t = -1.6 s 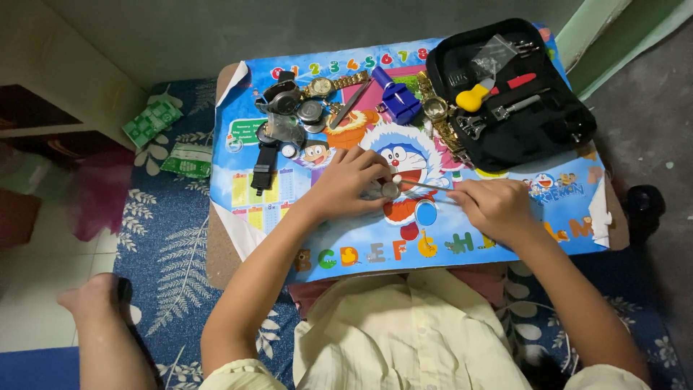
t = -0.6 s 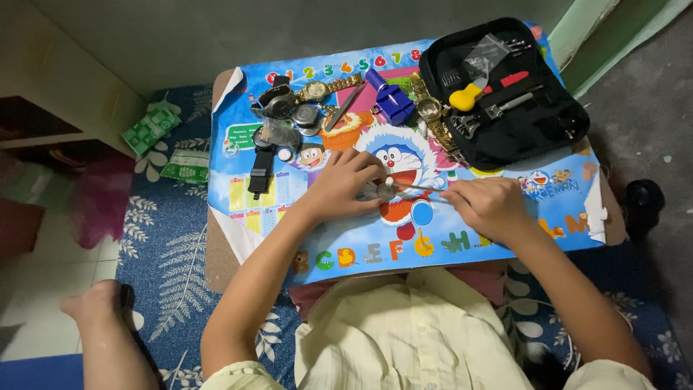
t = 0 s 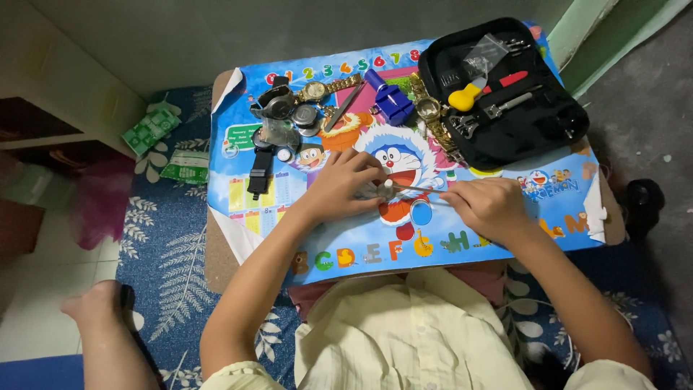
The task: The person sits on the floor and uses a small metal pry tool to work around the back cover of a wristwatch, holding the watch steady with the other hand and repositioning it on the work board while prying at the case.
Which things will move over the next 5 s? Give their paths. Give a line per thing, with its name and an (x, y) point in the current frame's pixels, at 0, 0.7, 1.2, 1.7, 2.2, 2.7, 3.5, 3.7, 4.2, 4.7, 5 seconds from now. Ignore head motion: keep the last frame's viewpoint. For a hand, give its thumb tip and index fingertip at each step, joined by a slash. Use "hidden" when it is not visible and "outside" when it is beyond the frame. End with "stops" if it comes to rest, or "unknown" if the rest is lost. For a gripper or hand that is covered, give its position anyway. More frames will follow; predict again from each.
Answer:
small metal hammer-like tool with white tip: (424, 190) (427, 190) (425, 191) (424, 193) (425, 191) (423, 192) (424, 190) (423, 190) (423, 191) (443, 166) (442, 167)
right hand: (442, 189)/(456, 197) (444, 191)/(456, 200) (442, 191)/(456, 199) (440, 192)/(455, 199) (440, 192)/(455, 200) (440, 190)/(455, 201) (442, 189)/(457, 198) (442, 190)/(455, 197) (440, 191)/(455, 198) (453, 169)/(470, 174) (454, 170)/(469, 172)

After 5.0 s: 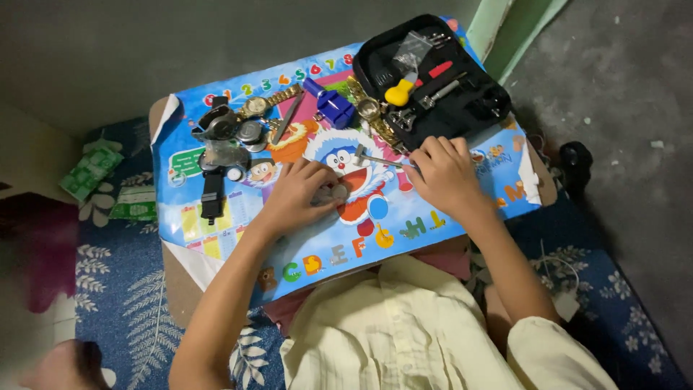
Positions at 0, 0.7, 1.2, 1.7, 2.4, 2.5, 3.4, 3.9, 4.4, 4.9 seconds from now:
small metal hammer-like tool with white tip: (390, 163) (387, 161) (387, 164) (381, 163) (390, 171) (396, 169) (410, 169) (395, 209) (395, 209) (378, 209)
left hand: (341, 204)/(336, 184) (341, 204)/(339, 184) (339, 207)/(339, 186) (336, 198)/(338, 170) (337, 196)/(330, 180) (335, 195)/(332, 178) (331, 182)/(328, 177) (333, 180)/(329, 177) (341, 193)/(326, 177) (340, 206)/(330, 175)
right hand: (401, 163)/(415, 163) (404, 164)/(411, 162) (402, 163)/(413, 164) (400, 190)/(405, 166) (416, 182)/(424, 190) (424, 175)/(429, 181) (439, 175)/(441, 185) (405, 216)/(422, 228) (418, 229)/(423, 237) (407, 222)/(408, 232)

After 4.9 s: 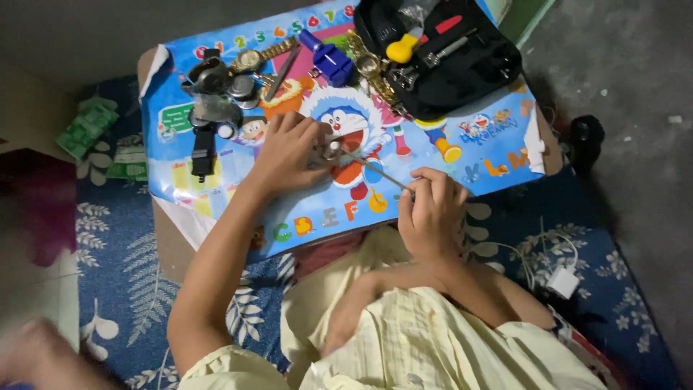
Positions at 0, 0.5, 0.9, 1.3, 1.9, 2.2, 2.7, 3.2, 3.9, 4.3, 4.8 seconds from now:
small metal hammer-like tool with white tip: (376, 170) (364, 187) (369, 199) (390, 204) (367, 175) (380, 189) (382, 188) (380, 191) (367, 179) stops
left hand: (337, 168)/(327, 134) (339, 175)/(333, 147) (314, 170)/(325, 138) (333, 171)/(321, 154) (334, 177)/(327, 149) (336, 174)/(332, 142) (338, 180)/(330, 151) (338, 179)/(331, 150) (335, 179)/(332, 149) (338, 178)/(335, 147) (346, 188)/(341, 141)
right hand: (406, 186)/(407, 196) (394, 211)/(394, 210) (398, 218)/(399, 217) (420, 215)/(420, 219) (397, 188)/(399, 193) (407, 200)/(409, 199) (412, 204)/(410, 195) (418, 204)/(411, 200) (393, 191)/(396, 193) (398, 191)/(399, 188) (397, 185)/(396, 184)

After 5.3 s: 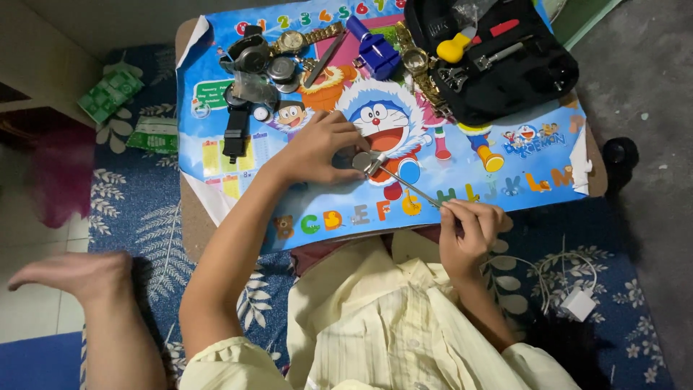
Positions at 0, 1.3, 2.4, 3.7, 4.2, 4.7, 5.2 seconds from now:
left hand: (366, 182)/(364, 152) (363, 173)/(364, 150) (369, 169)/(367, 156) (363, 173)/(366, 142) (360, 177)/(365, 144) (362, 177)/(371, 146) (365, 173)/(371, 137)
right hand: (444, 204)/(440, 204) (435, 193)/(435, 189) (429, 198)/(434, 193) (445, 194)/(429, 179) (445, 198)/(427, 189) (443, 202)/(426, 191) (448, 206)/(430, 193)

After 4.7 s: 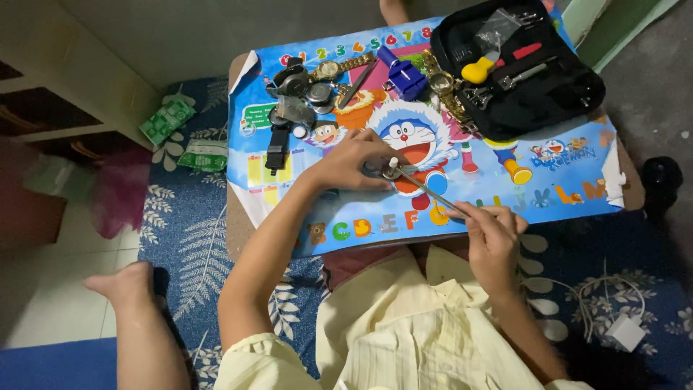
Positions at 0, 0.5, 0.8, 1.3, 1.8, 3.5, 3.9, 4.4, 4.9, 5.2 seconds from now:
silver wristwatch: (389, 171) (399, 172) (390, 170) (402, 169) stops
left hand: (392, 190)/(401, 160) (395, 185)/(401, 152) (396, 185)/(400, 156) (396, 185)/(397, 159) (395, 189)/(401, 152) (408, 188)/(418, 147) (408, 186)/(421, 150) (411, 187)/(418, 160) stops
right hand: (473, 212)/(455, 202) (478, 215)/(460, 203) (477, 219)/(459, 207) (487, 218)/(468, 205) (468, 215)/(451, 205) (666, 351)/(640, 349) (543, 344)/(533, 313) outside (477, 366)/(488, 375) (508, 381)/outside

